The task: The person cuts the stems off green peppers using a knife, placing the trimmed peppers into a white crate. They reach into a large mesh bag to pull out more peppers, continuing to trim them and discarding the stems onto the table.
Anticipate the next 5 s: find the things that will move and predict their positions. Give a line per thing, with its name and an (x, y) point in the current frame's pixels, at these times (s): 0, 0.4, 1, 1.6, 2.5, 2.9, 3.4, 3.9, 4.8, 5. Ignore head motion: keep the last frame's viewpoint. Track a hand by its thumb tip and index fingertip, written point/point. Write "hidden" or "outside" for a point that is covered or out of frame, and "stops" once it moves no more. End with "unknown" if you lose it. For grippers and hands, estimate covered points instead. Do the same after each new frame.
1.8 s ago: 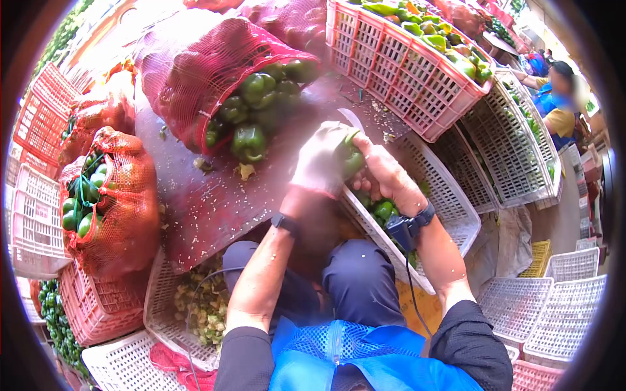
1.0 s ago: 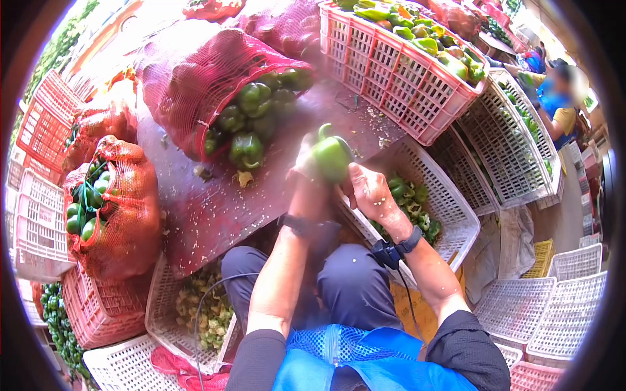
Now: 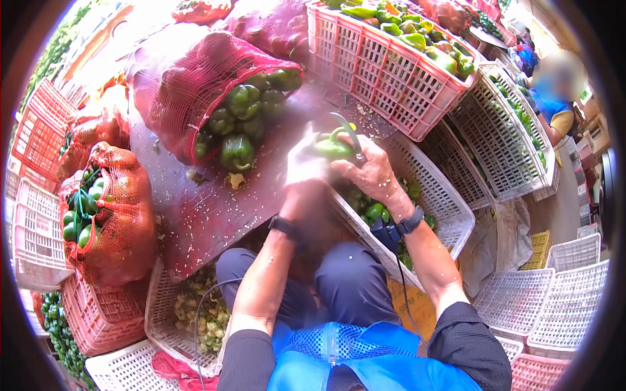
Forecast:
curved knife: (352, 135) (365, 145) (430, 148) (375, 140) (290, 132) (254, 131) (297, 120) (309, 150) (320, 135) (326, 139)
green bell pepper: (335, 152) (344, 164) (339, 152) (354, 166) hidden hidden hidden hidden hidden hidden
green bell pepper: (237, 153) (237, 153) (237, 153) (237, 153) (228, 152) (241, 158) (271, 144) (280, 152) (295, 154) (299, 155)
left hand: (329, 144)/(332, 132) (344, 157)/(346, 151) (340, 140)/(341, 147) (358, 155)/(352, 164) (204, 182)/(197, 177) (214, 172)/(211, 160) (299, 159)/(282, 136) (279, 144)/(283, 138) (305, 158)/(286, 143) (311, 166)/(302, 148)
right hand: (335, 165)/(339, 136) (351, 171)/(352, 155) (405, 167)/(407, 153) (361, 160)/(364, 149) (238, 159)/(232, 133) (244, 151)/(252, 146) (282, 139)/(281, 134) (312, 158)/(312, 170) (302, 169)/(302, 138) (310, 171)/(307, 147)

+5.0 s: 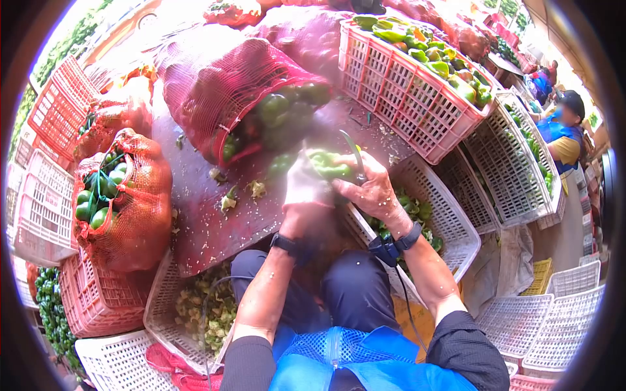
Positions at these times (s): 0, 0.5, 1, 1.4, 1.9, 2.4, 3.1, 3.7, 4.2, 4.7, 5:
curved knife: (356, 154) (402, 147) (389, 158) (379, 165) (437, 146) hidden hidden (337, 185) (344, 157) (353, 160) (386, 155)
green bell pepper: (328, 167) (344, 174) (362, 175) (367, 174) (403, 201) hidden hidden hidden hidden hidden hidden
small green bell pepper: (281, 166) (281, 166) (281, 166) (281, 166) (281, 166) (280, 164) (306, 177) (313, 158) (325, 169) (343, 175) (342, 178)
left hand: (337, 178)/(330, 161) (339, 160)/(336, 157) (356, 171)/(358, 166) (365, 184)/(359, 173) (390, 177)/(384, 172) (239, 166)/(233, 162) (306, 175)/(314, 166) (308, 159)/(309, 150) (297, 149)/(320, 153) (342, 169)/(331, 158) (338, 166)/(335, 162)
right hand: (339, 183)/(338, 160) (375, 168)/(370, 159) (383, 192)/(388, 156) (375, 171)/(371, 158) (416, 166)/(424, 150) (288, 173)/(285, 148) (313, 196)/(309, 167) (343, 192)/(342, 209) (326, 191)/(326, 156) (338, 192)/(335, 162) (356, 190)/(353, 169)

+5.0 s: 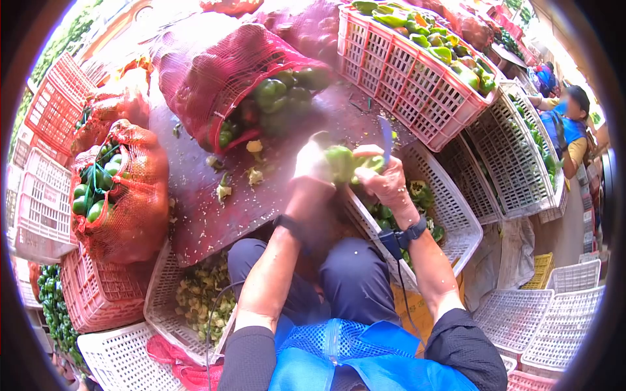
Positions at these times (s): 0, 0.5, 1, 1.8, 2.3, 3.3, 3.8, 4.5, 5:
curved knife: (386, 140) (371, 160) (401, 149) (438, 136) (339, 135) (334, 113) (331, 101) (324, 143) (325, 126)
small green bell pepper: (341, 164) (364, 169) (356, 160) (390, 173) hidden hidden hidden hidden hidden
green bell pepper: hidden hidden hidden hidden hidden (261, 93) (304, 117) (302, 143) (307, 151)
left hand: (337, 152)/(334, 148) (353, 169)/(353, 165) (350, 171)/(345, 166) (390, 161)/(380, 156) (342, 157)/(334, 148) (223, 157)/(226, 150) (301, 137)/(299, 125) (299, 145)/(287, 133) (308, 154)/(301, 123)
right hand: (356, 176)/(352, 154) (368, 186)/(370, 151) (362, 164)/(357, 152) (416, 154)/(418, 144) (335, 162)/(335, 158) (257, 110)/(268, 74) (297, 135)/(307, 102) (325, 160)/(328, 157) (330, 152)/(325, 135)

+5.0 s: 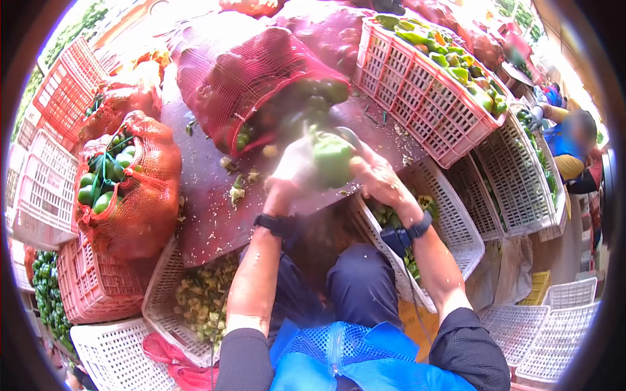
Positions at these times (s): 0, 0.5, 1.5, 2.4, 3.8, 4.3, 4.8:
curved knife: (350, 138) (372, 139) (449, 189) (427, 169) (361, 160) hidden hidden
green bell pepper: (330, 160) (351, 156) (398, 175) (411, 184) hidden hidden hidden
green bell pepper: hidden hidden (292, 126) (292, 126) (292, 126) (293, 126) (314, 146)
left hand: (331, 163)/(325, 132) (357, 166)/(354, 142) (384, 147)/(403, 161) (414, 181)/(404, 181) (327, 139)/(335, 148) (240, 166)/(240, 157) (304, 163)/(302, 143)
right hand: (353, 164)/(348, 147) (355, 169)/(360, 133) (432, 204)/(447, 182) (419, 182)/(420, 176) (362, 182)/(368, 177) (292, 140)/(302, 105) (309, 160)/(312, 120)

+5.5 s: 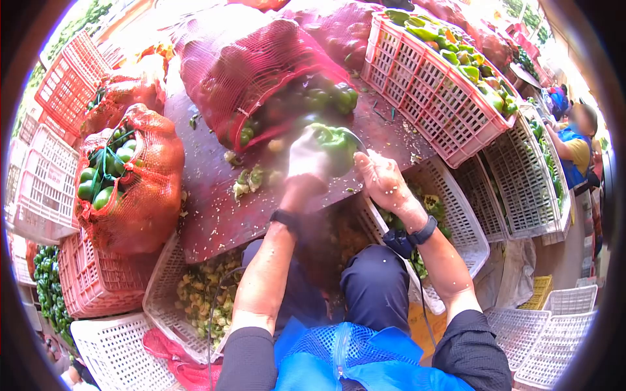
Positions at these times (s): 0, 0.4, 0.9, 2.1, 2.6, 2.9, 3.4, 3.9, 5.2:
curved knife: (356, 143) (370, 166) (375, 136) (457, 182) (457, 181) (457, 180) (458, 179) (467, 178) (384, 145)
green bell pepper: (334, 151) (330, 145) (353, 160) (411, 186) (410, 190) (408, 191) (419, 186) (426, 211) hidden
green bell pepper: hidden hidden (311, 129) (311, 129) (311, 129) (311, 129) (311, 129) (311, 129) (340, 135)
left hand: (336, 163)/(330, 136) (326, 139)/(328, 127) (344, 140)/(349, 140) (419, 177)/(411, 169) (402, 167)/(411, 175) (398, 175)/(400, 180) (418, 173)/(419, 175) (429, 197)/(423, 190) (347, 140)/(342, 131)
right hand: (359, 159)/(360, 167) (377, 181)/(377, 185) (371, 153)/(362, 138) (432, 189)/(429, 177) (444, 211)/(462, 182) (429, 198)/(429, 183) (434, 187)/(441, 176) (447, 192)/(453, 181) (378, 161)/(373, 168)

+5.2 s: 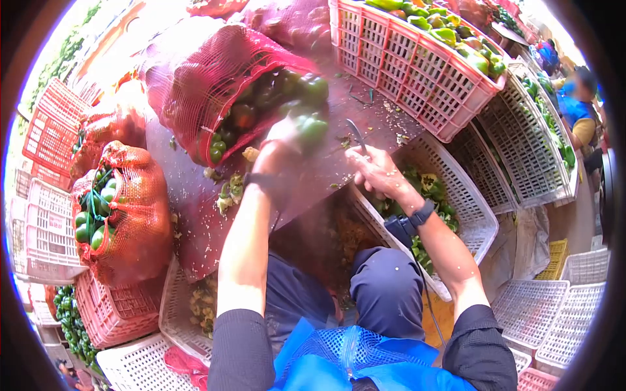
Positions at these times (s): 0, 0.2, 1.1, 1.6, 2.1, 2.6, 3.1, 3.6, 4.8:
curved knife: (357, 134) (361, 135) (378, 136) (389, 137) (399, 135) (407, 133) (413, 132) (414, 142) (346, 116)
green bell pepper: (308, 132) (332, 137) (365, 152) (368, 163) (370, 154) (389, 153) (395, 155) (414, 213) hidden
small green bell pepper: hidden (291, 112) (291, 112) (291, 112) (291, 112) (291, 112) (291, 112) (291, 112) (328, 138)
left hand: (317, 135)/(312, 126) (322, 157)/(324, 137) (356, 151)/(353, 137) (368, 150)/(364, 144) (363, 148)/(368, 140) (383, 163)/(378, 151) (384, 162)/(374, 157) (394, 161)/(390, 148) (306, 118)/(322, 122)
right hand: (352, 153)/(351, 160) (363, 149)/(354, 171) (363, 173)/(371, 130) (369, 179)/(375, 149) (421, 179)/(441, 151) (392, 155)/(392, 134) (398, 152)/(402, 141) (407, 170)/(406, 150) (341, 145)/(333, 123)

